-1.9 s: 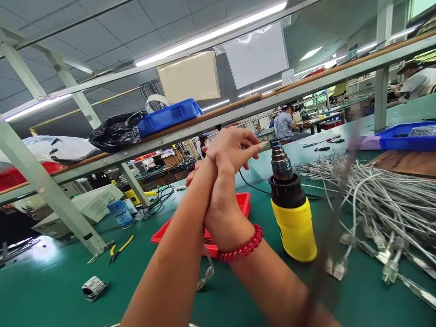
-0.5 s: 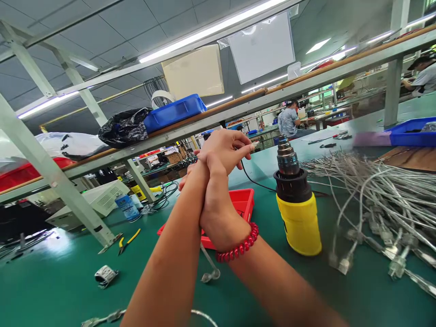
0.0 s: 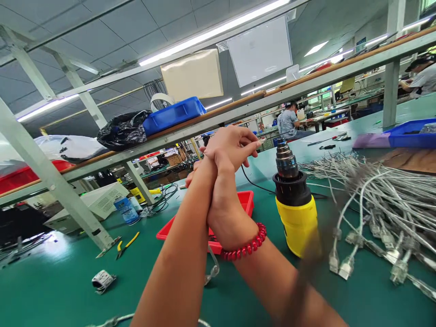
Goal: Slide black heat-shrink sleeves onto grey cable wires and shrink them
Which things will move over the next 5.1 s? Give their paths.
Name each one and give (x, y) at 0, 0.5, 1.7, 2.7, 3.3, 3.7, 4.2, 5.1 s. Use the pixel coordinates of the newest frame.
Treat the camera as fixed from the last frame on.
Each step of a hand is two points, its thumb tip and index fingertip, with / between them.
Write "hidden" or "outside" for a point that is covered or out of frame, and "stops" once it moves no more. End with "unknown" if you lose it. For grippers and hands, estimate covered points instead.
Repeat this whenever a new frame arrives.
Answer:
grey USB cable: (211, 253) (216, 252) (215, 252) (218, 251) (214, 252) (207, 253) (197, 259) (201, 257)
left hand: (263, 144)/(259, 149) (268, 142)/(265, 147) (266, 134)/(258, 145) (272, 130)/(259, 146) (268, 132)/(254, 147) (266, 133)/(248, 149) (256, 141)/(239, 155) (257, 141)/(245, 150)
right hand: (206, 150)/(206, 155) (216, 144)/(212, 146) (219, 142)/(212, 147) (218, 142)/(215, 148) (214, 145)/(210, 153) (209, 146)/(205, 149) (200, 156)/(194, 143) (205, 153)/(198, 141)

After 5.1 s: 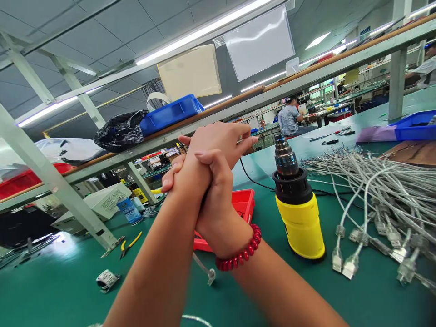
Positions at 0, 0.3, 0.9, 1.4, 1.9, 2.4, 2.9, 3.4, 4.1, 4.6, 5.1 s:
grey USB cable: (198, 260) (198, 261) (199, 260) (201, 259) (199, 258) (202, 256) (210, 253) (205, 256) (196, 263) (196, 255) (198, 250)
left hand: (254, 139)/(242, 148) (253, 140)/(240, 150) (255, 134)/(246, 136) (252, 133)/(246, 134) (251, 136)/(246, 134) (259, 131)/(246, 139) (272, 131)/(251, 148) (263, 136)/(249, 145) (251, 136)/(246, 136) (251, 133)/(246, 137) (258, 135)/(240, 144)
right hand: (196, 153)/(189, 141) (196, 154)/(189, 146) (195, 154)/(184, 134) (199, 153)/(181, 131) (195, 154)/(178, 136) (202, 145)/(189, 134) (218, 137)/(205, 127) (215, 145)/(199, 131) (200, 152)/(190, 141) (191, 156)/(183, 150) (194, 153)/(183, 129)

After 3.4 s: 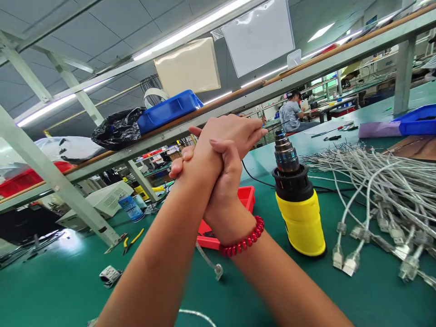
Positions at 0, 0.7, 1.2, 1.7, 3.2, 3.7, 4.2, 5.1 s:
grey USB cable: (203, 253) (194, 261) (193, 253) (195, 249) (209, 234) (201, 256) (80, 300) outside
left hand: (263, 131)/(248, 141) (250, 132)/(245, 131) (250, 128)/(244, 133) (257, 130)/(238, 140) (263, 132)/(255, 131) (254, 129)/(238, 133) (138, 186)/(149, 202) (75, 207)/(110, 242)
right hand: (211, 140)/(195, 127) (196, 149)/(186, 138) (185, 152)/(177, 147) (189, 149)/(177, 124) (225, 132)/(210, 119) (172, 157)/(159, 129) unknown

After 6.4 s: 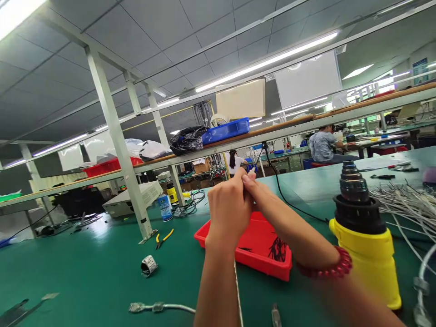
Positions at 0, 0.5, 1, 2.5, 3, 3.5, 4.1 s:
grey USB cable: (237, 286) (281, 244) (281, 213) (265, 217) (294, 242) (286, 273) (278, 276)
left hand: (250, 178)/(249, 188) (289, 206)/(288, 206) (276, 182)/(276, 172) (269, 185)/(267, 176) (257, 174)/(265, 188) (257, 198)/(256, 225) (250, 191)/(254, 203)
right hand: (240, 175)/(227, 183) (311, 155)/(291, 155) (315, 151)/(307, 153) (310, 154)/(305, 162) (268, 167)/(277, 192) (239, 200)/(263, 228) (232, 197)/(256, 229)

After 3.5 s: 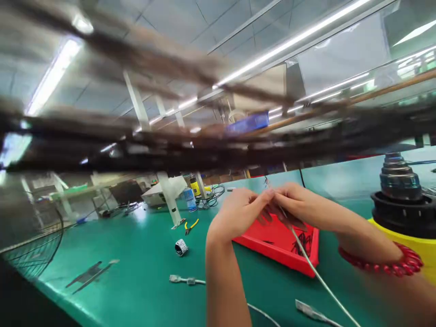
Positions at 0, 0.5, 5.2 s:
grey USB cable: (310, 263) (301, 264) (304, 240)
left hand: (280, 192)/(278, 217) (272, 185)/(276, 197) (294, 215)/(292, 198)
right hand: (262, 194)/(286, 220) (254, 190)/(278, 220) (285, 197)/(293, 213)

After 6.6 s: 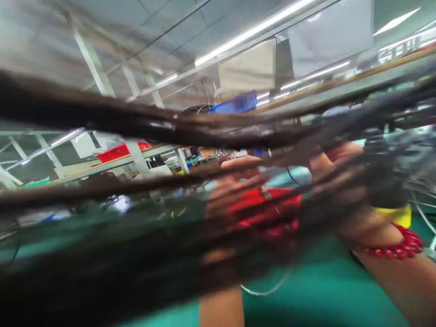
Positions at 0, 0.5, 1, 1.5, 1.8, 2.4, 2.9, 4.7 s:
grey USB cable: (286, 276) (293, 249) (292, 258) (295, 250) (295, 229) (288, 248) (281, 243) (284, 242)
black heat-shrink sleeve: hidden hidden hidden (271, 173) (275, 163) (274, 166) (270, 170) hidden
left hand: (273, 175)/(271, 168) (270, 173)/(271, 165) (270, 176)/(270, 166) (271, 175)/(256, 150) (267, 182)/(276, 170) (275, 176)/(270, 180) (270, 173)/(263, 179) (283, 184)/(276, 180)

